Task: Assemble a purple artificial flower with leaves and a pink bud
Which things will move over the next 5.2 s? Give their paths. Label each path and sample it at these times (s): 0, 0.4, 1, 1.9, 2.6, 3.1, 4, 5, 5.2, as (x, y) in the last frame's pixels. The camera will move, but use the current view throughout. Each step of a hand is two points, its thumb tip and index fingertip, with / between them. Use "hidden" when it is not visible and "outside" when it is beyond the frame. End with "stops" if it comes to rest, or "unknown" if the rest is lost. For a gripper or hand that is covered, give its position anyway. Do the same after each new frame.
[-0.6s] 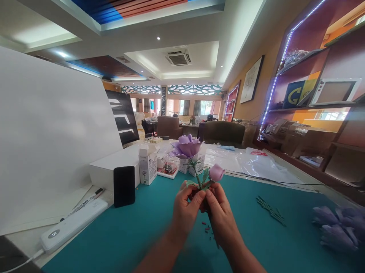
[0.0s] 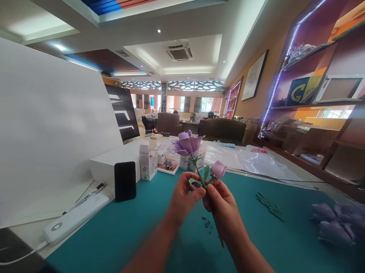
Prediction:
left hand: (205, 189)/(198, 182) (200, 183)/(199, 185) (199, 184)/(200, 186) (197, 185)/(197, 171) (193, 182)/(197, 175) (190, 179)/(197, 175) (191, 177)/(201, 179) stops

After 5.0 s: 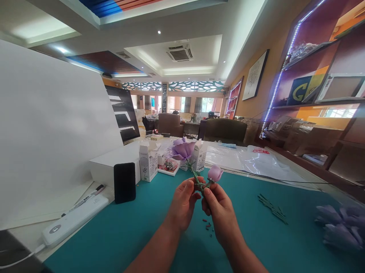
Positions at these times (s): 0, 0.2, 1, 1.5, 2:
purple artificial flower with leaves and pink bud: (198, 180) (198, 180) (198, 180) (208, 181) (285, 211)
left hand: (191, 180)/(202, 181) (190, 180)/(202, 180) (191, 181)/(202, 180) (193, 183)/(203, 177) (204, 180)/(210, 187)
right hand: (205, 187)/(203, 194) (205, 186)/(202, 193) (204, 187)/(202, 191) (215, 187)/(213, 191) (300, 228)/(306, 236)

